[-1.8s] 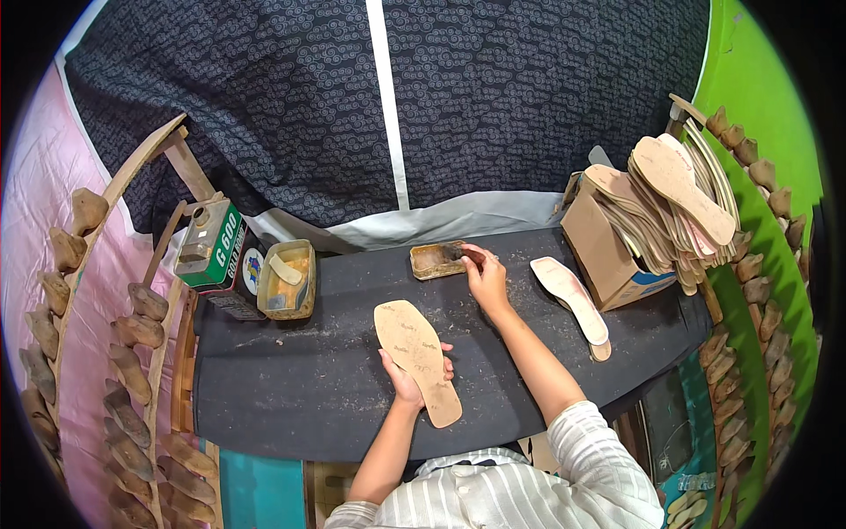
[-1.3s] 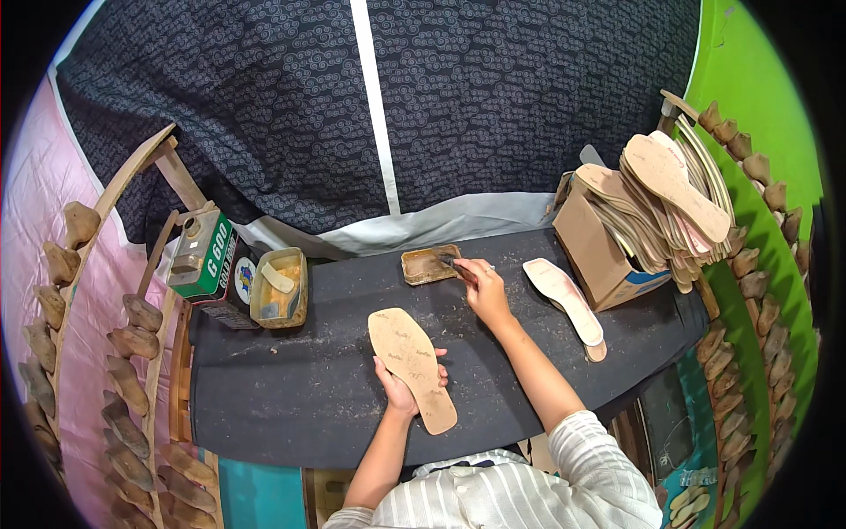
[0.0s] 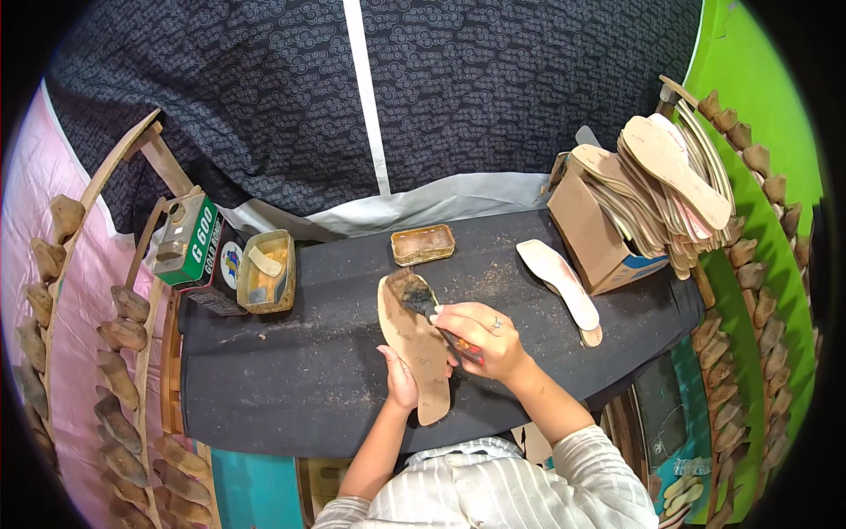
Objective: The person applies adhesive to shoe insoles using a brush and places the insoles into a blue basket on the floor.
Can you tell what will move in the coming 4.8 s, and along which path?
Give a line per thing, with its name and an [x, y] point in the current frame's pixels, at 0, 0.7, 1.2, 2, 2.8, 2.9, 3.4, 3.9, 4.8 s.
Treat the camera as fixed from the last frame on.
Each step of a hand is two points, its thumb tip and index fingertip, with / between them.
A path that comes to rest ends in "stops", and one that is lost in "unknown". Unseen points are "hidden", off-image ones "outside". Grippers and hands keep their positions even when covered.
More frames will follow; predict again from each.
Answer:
tan shoe insole: [418, 346] [412, 346] [415, 346] [407, 338] [409, 336] [412, 335] [407, 333] [400, 330] [400, 327]
red-handled glue brush: [438, 319] [424, 336] [426, 314] [423, 346] [415, 344] [415, 340] [418, 354] [418, 357] [419, 365]
left hand: [369, 345]/[428, 326] [359, 343]/[418, 324] [364, 340]/[430, 334] [357, 332]/[402, 303] [361, 328]/[409, 304] [362, 327]/[412, 303] [360, 326]/[409, 303] [360, 321]/[408, 297] [358, 317]/[411, 297]
right hand: [445, 347]/[439, 322] [438, 362]/[425, 335] [442, 344]/[427, 322] [441, 367]/[422, 347] [436, 368]/[415, 348] [436, 366]/[416, 346] [443, 373]/[419, 357] [438, 380]/[419, 366] [443, 384]/[422, 369]

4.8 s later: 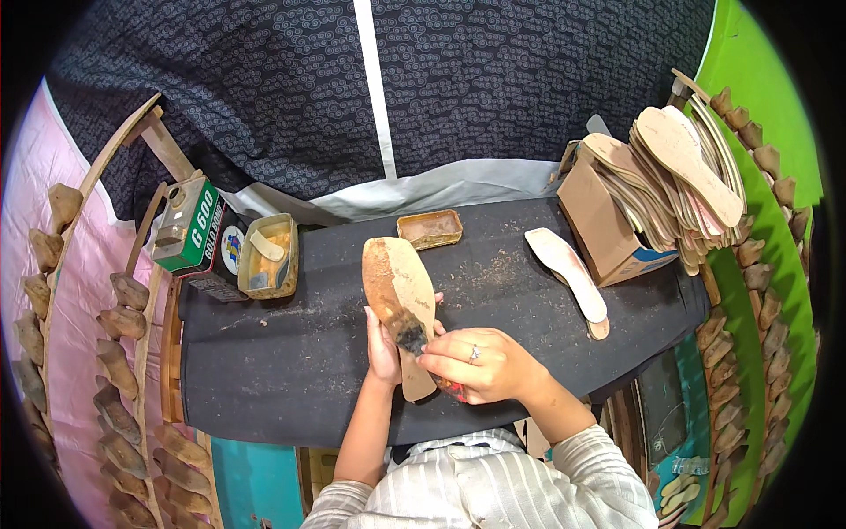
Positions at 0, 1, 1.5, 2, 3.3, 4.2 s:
tan shoe insole: [404, 315] [393, 314] [387, 311] [394, 313] [375, 311] [373, 309]
red-handled glue brush: [424, 354] [430, 360] [426, 355] [427, 352] [423, 369] [427, 372]
left hand: [362, 304]/[417, 284] [347, 310]/[406, 282] [339, 309]/[404, 279] [346, 309]/[407, 279] [334, 314]/[386, 277] [330, 313]/[371, 273]
right hand: [448, 375]/[427, 359] [452, 379]/[431, 362] [446, 379]/[429, 363] [453, 374]/[434, 361] [448, 388]/[426, 378] [457, 388]/[430, 379]

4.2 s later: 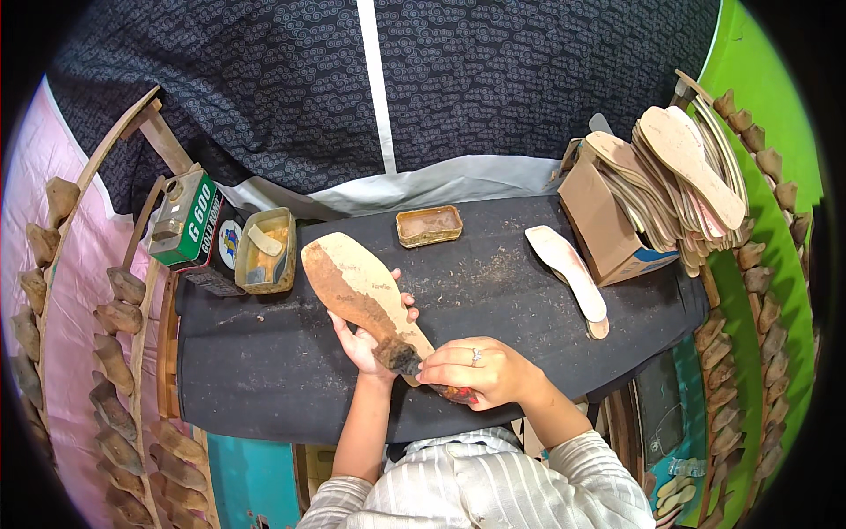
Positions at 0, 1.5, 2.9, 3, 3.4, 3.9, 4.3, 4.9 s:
tan shoe insole: [370, 305] [391, 316] [379, 309] [378, 310] [385, 309] [390, 307] [398, 310] [391, 311]
red-handled glue brush: [424, 370] [492, 300] [456, 228] [461, 224] [451, 258] [424, 292] [421, 282] [433, 297]
left hand: [327, 309]/[369, 269] [363, 305]/[400, 287] [346, 319]/[386, 289] [346, 318]/[386, 288] [353, 315]/[395, 288] [353, 322]/[408, 300] [361, 326]/[418, 302] [356, 326]/[411, 301]
right hand: [455, 386]/[427, 377] [509, 307]/[502, 296] [453, 237]/[452, 223] [460, 234]/[459, 220] [454, 275]/[449, 254] [428, 320]/[423, 301] [429, 316]/[425, 298] [440, 326]/[437, 305]

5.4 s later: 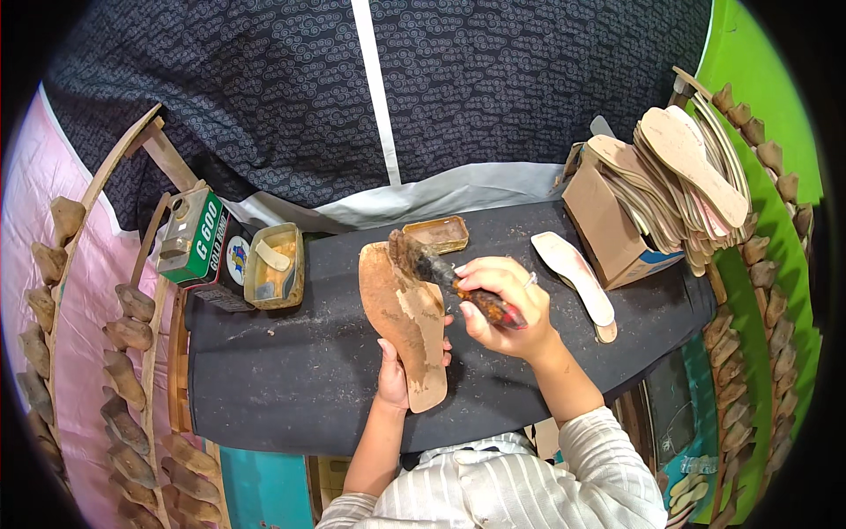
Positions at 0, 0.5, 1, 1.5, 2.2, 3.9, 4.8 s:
tan shoe insole: [410, 324] [409, 324] [412, 325] [411, 324] [404, 322] [398, 322] [379, 316]
red-handled glue brush: [453, 280] [453, 307] [447, 295] [442, 291] [443, 297] [461, 294] [455, 311]
left hand: [373, 338]/[427, 310] [371, 337]/[426, 318] [377, 340]/[430, 320] [374, 338]/[429, 320] [370, 338]/[426, 318] [360, 336]/[414, 307] [343, 333]/[397, 309]
right hand: [465, 303]/[468, 286] [474, 345]/[456, 325] [465, 339]/[451, 318] [466, 329]/[447, 316] [466, 329]/[450, 315] [486, 332]/[468, 319] [478, 348]/[463, 339]

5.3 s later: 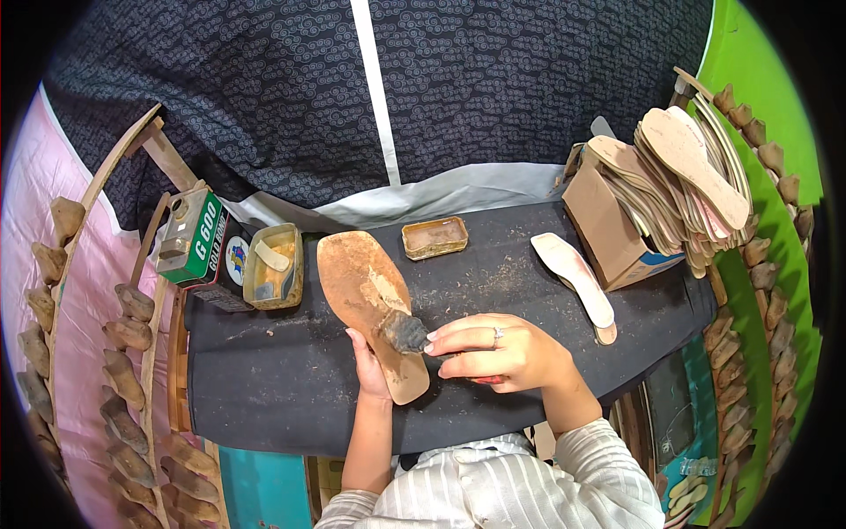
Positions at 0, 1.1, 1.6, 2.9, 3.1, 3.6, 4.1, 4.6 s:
tan shoe insole: [375, 315] [354, 308] [364, 311] [355, 303] [356, 301] [359, 302] stops
red-handled glue brush: [438, 346] [427, 338] [431, 328] [418, 332] [425, 354] [430, 349] [434, 350] [444, 342]
left hand: [342, 330]/[382, 300] [315, 325]/[355, 294] [326, 327]/[375, 299] [319, 317]/[352, 286] [323, 314]/[361, 288] [330, 316]/[368, 282] [332, 319]/[370, 289] [329, 318]/[365, 288]
right hand: [466, 374]/[449, 367] [455, 367]/[438, 360] [454, 364]/[439, 356] [442, 372]/[429, 364] [451, 384]/[434, 377] [457, 378]/[436, 370] [461, 374]/[440, 366] [470, 371]/[449, 363]

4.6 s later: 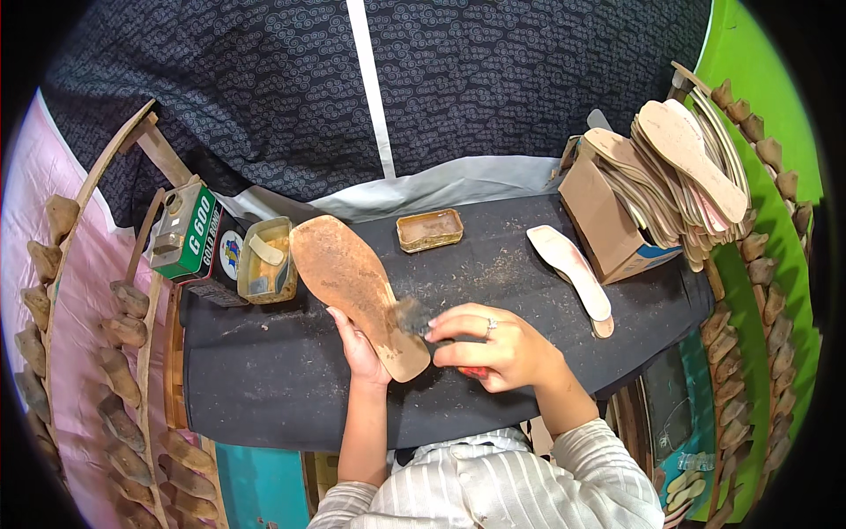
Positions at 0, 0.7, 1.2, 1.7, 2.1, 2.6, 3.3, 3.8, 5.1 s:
tan shoe insole: [358, 298] [357, 296] [362, 297] [360, 299] [354, 300] [353, 298] [352, 299] [352, 298] [332, 283]
red-handled glue brush: [438, 335] [442, 322] [444, 349] [446, 358] [436, 347] [431, 351] [426, 332] [427, 330] [442, 370]
left hand: [322, 312]/[358, 281] [323, 313]/[356, 280] [331, 316]/[372, 285] [334, 316]/[372, 287] [324, 315]/[359, 285] [322, 316]/[358, 284] [316, 314]/[349, 286] [317, 313]/[349, 283] [298, 300]/[332, 263]
right hand: [464, 364]/[443, 356] [464, 353]/[447, 346] [468, 369]/[452, 364] [471, 373]/[454, 373] [461, 371]/[446, 368] [455, 374]/[444, 371] [454, 365]/[438, 363] [454, 362]/[437, 360] [466, 397]/[458, 394]

